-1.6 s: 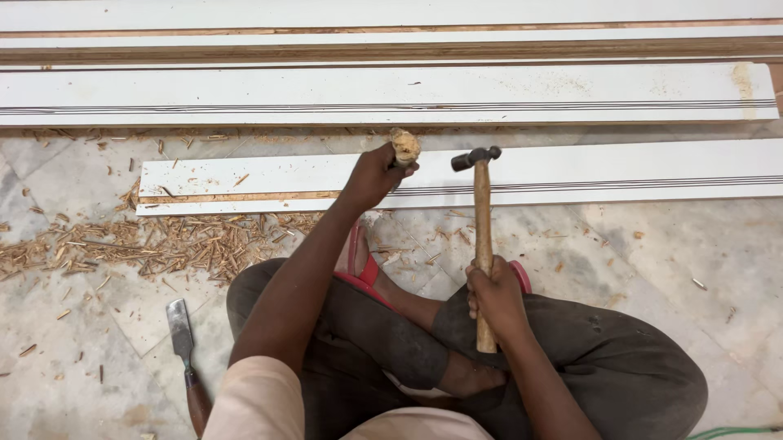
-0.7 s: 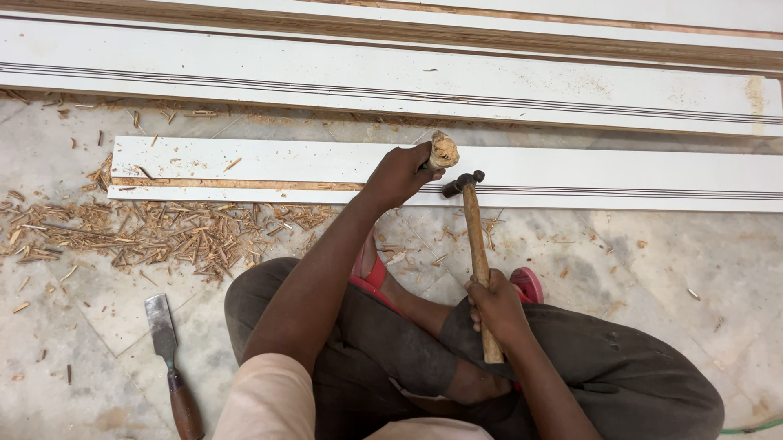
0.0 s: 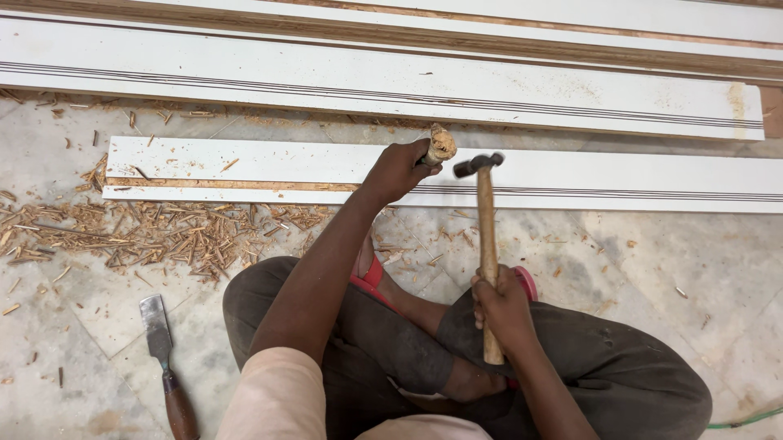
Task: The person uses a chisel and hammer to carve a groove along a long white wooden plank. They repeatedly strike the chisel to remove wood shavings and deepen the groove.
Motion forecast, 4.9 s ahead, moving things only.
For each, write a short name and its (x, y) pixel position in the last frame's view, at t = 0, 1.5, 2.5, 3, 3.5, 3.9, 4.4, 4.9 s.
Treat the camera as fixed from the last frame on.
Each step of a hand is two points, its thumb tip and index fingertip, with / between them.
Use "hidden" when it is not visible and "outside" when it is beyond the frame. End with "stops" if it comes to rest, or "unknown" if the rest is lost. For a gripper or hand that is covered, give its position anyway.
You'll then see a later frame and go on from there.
ball-peen hammer with wooden handle: (487, 238) (529, 213) (607, 226) (539, 223) (514, 227) (507, 229) (511, 220) (484, 226)
chisel with frayed pale wooden handle: (429, 158) (431, 161) (418, 157) (367, 144) (393, 164) stops
left hand: (440, 169)/(435, 154) (438, 172)/(432, 163) (427, 169)/(418, 160) (378, 148)/(381, 140) (405, 171)/(408, 158) (406, 172)/(403, 168) (410, 178)/(394, 178) (410, 175)/(403, 169)
right hand: (472, 279)/(476, 279) (503, 267)/(509, 263) (559, 269)/(561, 266) (512, 268)/(513, 267) (492, 268)/(495, 268) (488, 272)/(490, 269) (493, 283)/(496, 277) (486, 283)/(499, 271)

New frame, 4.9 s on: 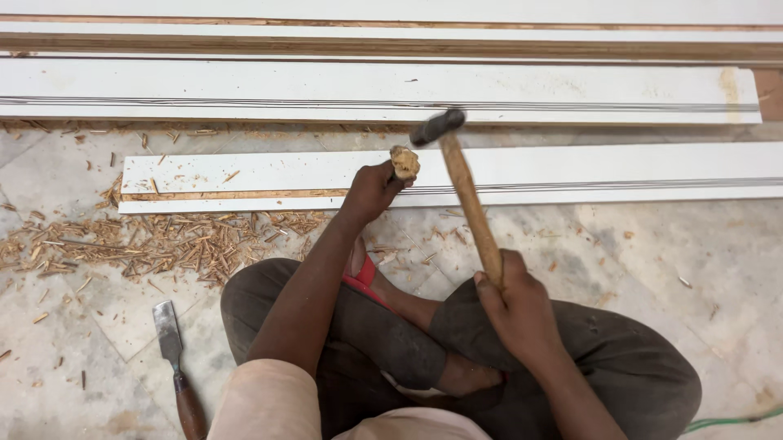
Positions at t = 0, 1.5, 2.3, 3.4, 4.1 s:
ball-peen hammer with wooden handle: (478, 224) (577, 206) (527, 214) (478, 242) (518, 225)
chisel with frayed pale wooden handle: (398, 175) (408, 165) (417, 167) (409, 176) (423, 165)
left hand: (410, 181)/(403, 175) (416, 177)/(409, 168) (422, 180)/(415, 170) (409, 184)/(406, 180) (434, 174)/(427, 163)
right hand: (482, 279)/(495, 267) (536, 252)/(538, 250) (502, 260)/(503, 258) (464, 272)/(466, 273) (500, 252)/(499, 255)

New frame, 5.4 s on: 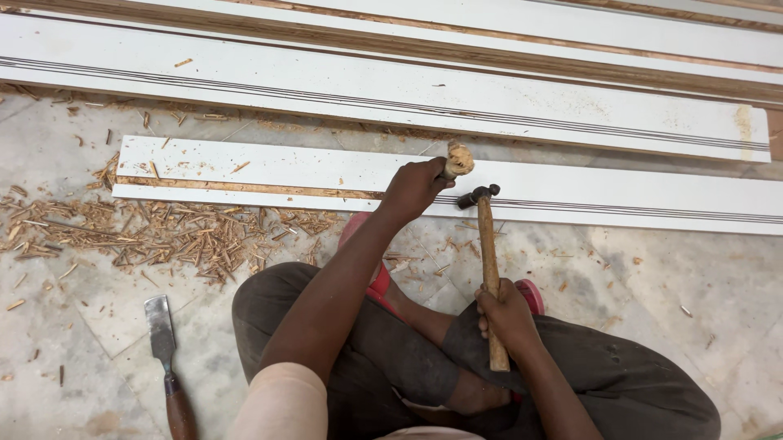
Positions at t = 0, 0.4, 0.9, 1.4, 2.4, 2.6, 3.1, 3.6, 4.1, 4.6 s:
ball-peen hammer with wooden handle: (489, 263) (488, 262) (489, 263) (547, 229) (740, 181) (543, 233) (537, 255) (551, 255) (559, 263) (551, 266)
chisel with frayed pale wooden handle: (445, 172) (452, 171) (452, 171) (453, 176) (449, 177) (452, 175) (464, 178) (461, 182) (444, 209) (442, 225)
left hand: (453, 180)/(443, 174) (458, 179)/(448, 176) (458, 180)/(449, 174) (458, 183)/(452, 178) (454, 185)/(449, 178) (457, 184)/(450, 177) (466, 192)/(463, 184) (461, 192)/(459, 183) (437, 192)/(439, 195) (447, 231)/(451, 226)
right hand: (477, 291)/(482, 293) (475, 290)/(481, 294) (477, 291)/(482, 295) (522, 294)/(528, 278) (652, 282)/(656, 276) (530, 278)/(535, 281) (527, 291)/(530, 289) (535, 287)/(533, 285) (539, 284)/(535, 284) (532, 281)/(529, 285)

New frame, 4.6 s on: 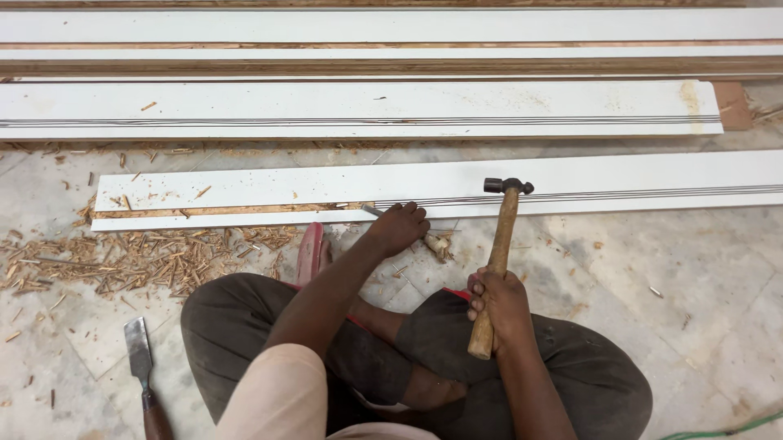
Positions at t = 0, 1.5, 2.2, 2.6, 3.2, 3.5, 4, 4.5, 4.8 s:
ball-peen hammer with wooden handle: (499, 253) (473, 252) (471, 252) (469, 244) (479, 196) (465, 237) (506, 231) (467, 250) (499, 241)
chisel with frayed pale wooden handle: (410, 229) (377, 176) (371, 180) (383, 183) (389, 181) (394, 184) (410, 188) (352, 199) (362, 173)
left hand: (414, 234)/(419, 229) (394, 185)/(392, 175) (389, 186)/(388, 180) (399, 191)/(392, 184) (402, 191)/(394, 186) (406, 196)/(400, 186) (413, 202)/(407, 193) (350, 208)/(349, 202) (373, 187)/(368, 177)
right hand: (482, 270)/(481, 274) (459, 273)/(462, 279) (456, 273)/(460, 277) (455, 274)/(457, 278) (478, 270)/(494, 260) (458, 279)/(466, 280) (489, 271)/(489, 270) (455, 279)/(456, 280) (478, 267)/(478, 269)

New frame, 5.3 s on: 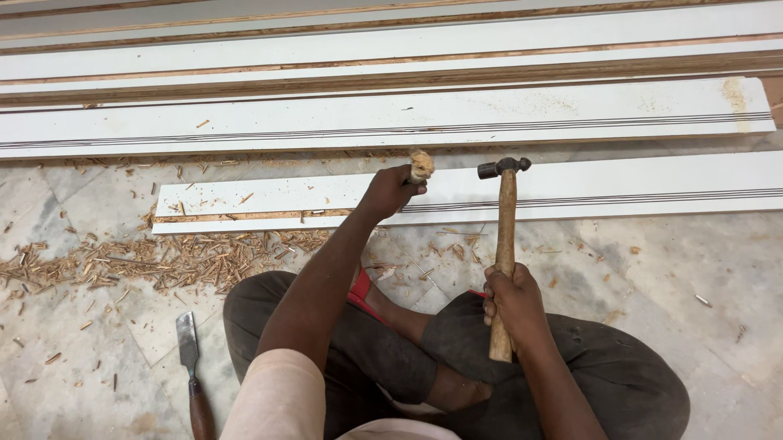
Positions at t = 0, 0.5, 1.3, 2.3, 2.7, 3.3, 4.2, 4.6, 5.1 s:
ball-peen hammer with wooden handle: (505, 244) (499, 233) (485, 248) (524, 231) (511, 250) (551, 230) (532, 250) (544, 235) (540, 233)
chisel with frayed pale wooden handle: (414, 177) (411, 183) (428, 191) (444, 196) (450, 200) (450, 204) (438, 203) (430, 205) (424, 207)
left hand: (425, 189)/(419, 182) (422, 192)/(417, 188) (437, 199)/(428, 192) (458, 201)/(451, 191) (460, 205)/(456, 196) (460, 209)/(458, 201) (448, 209)/(445, 198) (441, 209)/(436, 199) (439, 212)/(431, 204)
right hand: (489, 270)/(491, 274) (481, 271)/(485, 274) (476, 283)/(484, 283) (503, 277)/(505, 278) (496, 289)/(497, 290) (516, 280)/(519, 277) (494, 295)/(495, 293) (503, 284)/(506, 282) (513, 280)/(514, 277)

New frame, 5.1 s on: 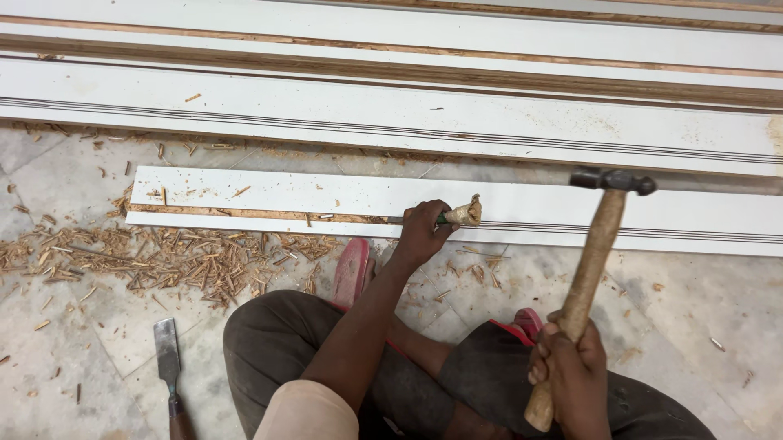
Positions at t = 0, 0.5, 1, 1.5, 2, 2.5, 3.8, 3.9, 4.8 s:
ball-peen hammer with wooden handle: (586, 279) (521, 291) (505, 296) (590, 283) (572, 280) (550, 288) (560, 291) (600, 278) (568, 284)
chisel with frayed pale wooden handle: (440, 218) (441, 215) (431, 216) (475, 226) (476, 213) (475, 212) (469, 217) (468, 217) (453, 215)
left hand: (458, 225)/(449, 214) (457, 224)/(448, 212) (452, 223)/(443, 214) (489, 236)/(490, 222) (492, 216)/(486, 207) (488, 218)/(486, 207) (480, 224)/(478, 214) (479, 223)/(477, 213) (470, 222)/(464, 212)
right hand: (550, 327)/(549, 322) (504, 332)/(506, 329) (495, 336)/(496, 332) (557, 323)/(553, 320) (546, 323)/(542, 322) (533, 337)/(533, 330) (541, 334)/(540, 326) (565, 328)/(566, 322) (543, 332)/(541, 319)

